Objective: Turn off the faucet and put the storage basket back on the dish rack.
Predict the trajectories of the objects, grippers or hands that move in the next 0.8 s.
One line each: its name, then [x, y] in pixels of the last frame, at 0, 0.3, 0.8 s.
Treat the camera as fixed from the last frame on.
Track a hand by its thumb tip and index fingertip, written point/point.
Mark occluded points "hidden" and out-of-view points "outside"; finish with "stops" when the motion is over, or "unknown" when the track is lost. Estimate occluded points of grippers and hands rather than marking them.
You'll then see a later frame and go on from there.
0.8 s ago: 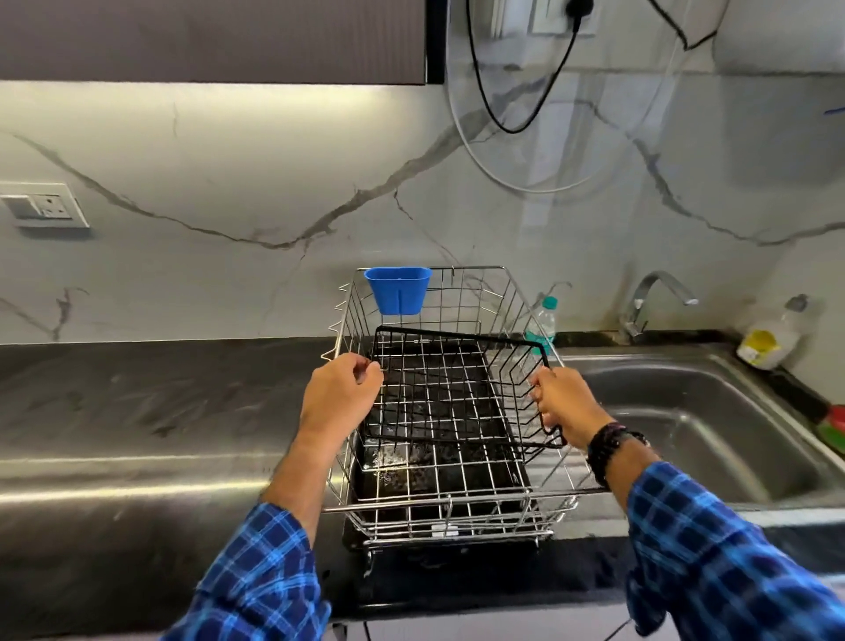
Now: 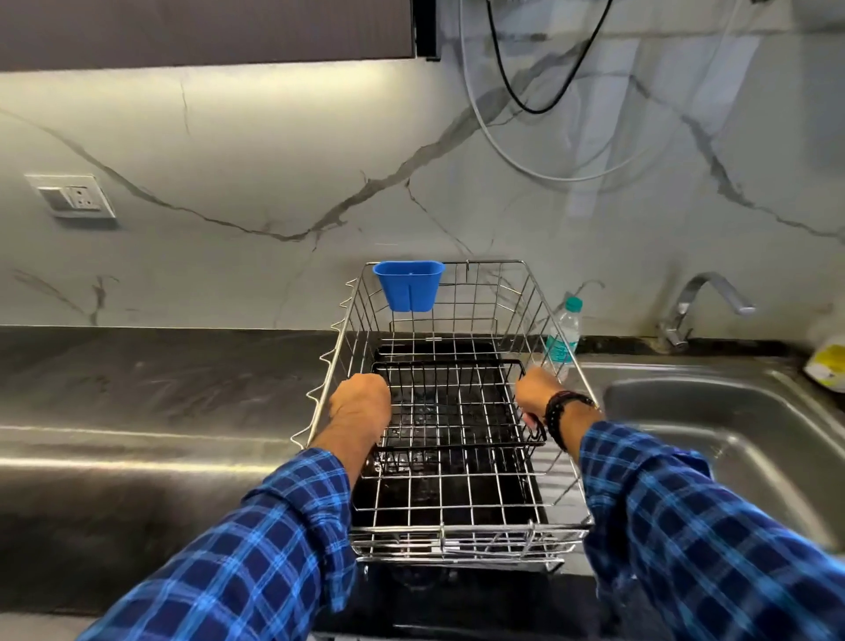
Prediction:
left hand: [358, 403]/[367, 400] [361, 407]/[370, 403] [406, 391]/[407, 380]
right hand: [530, 395]/[521, 400] [528, 392]/[521, 399] [509, 387]/[514, 397]

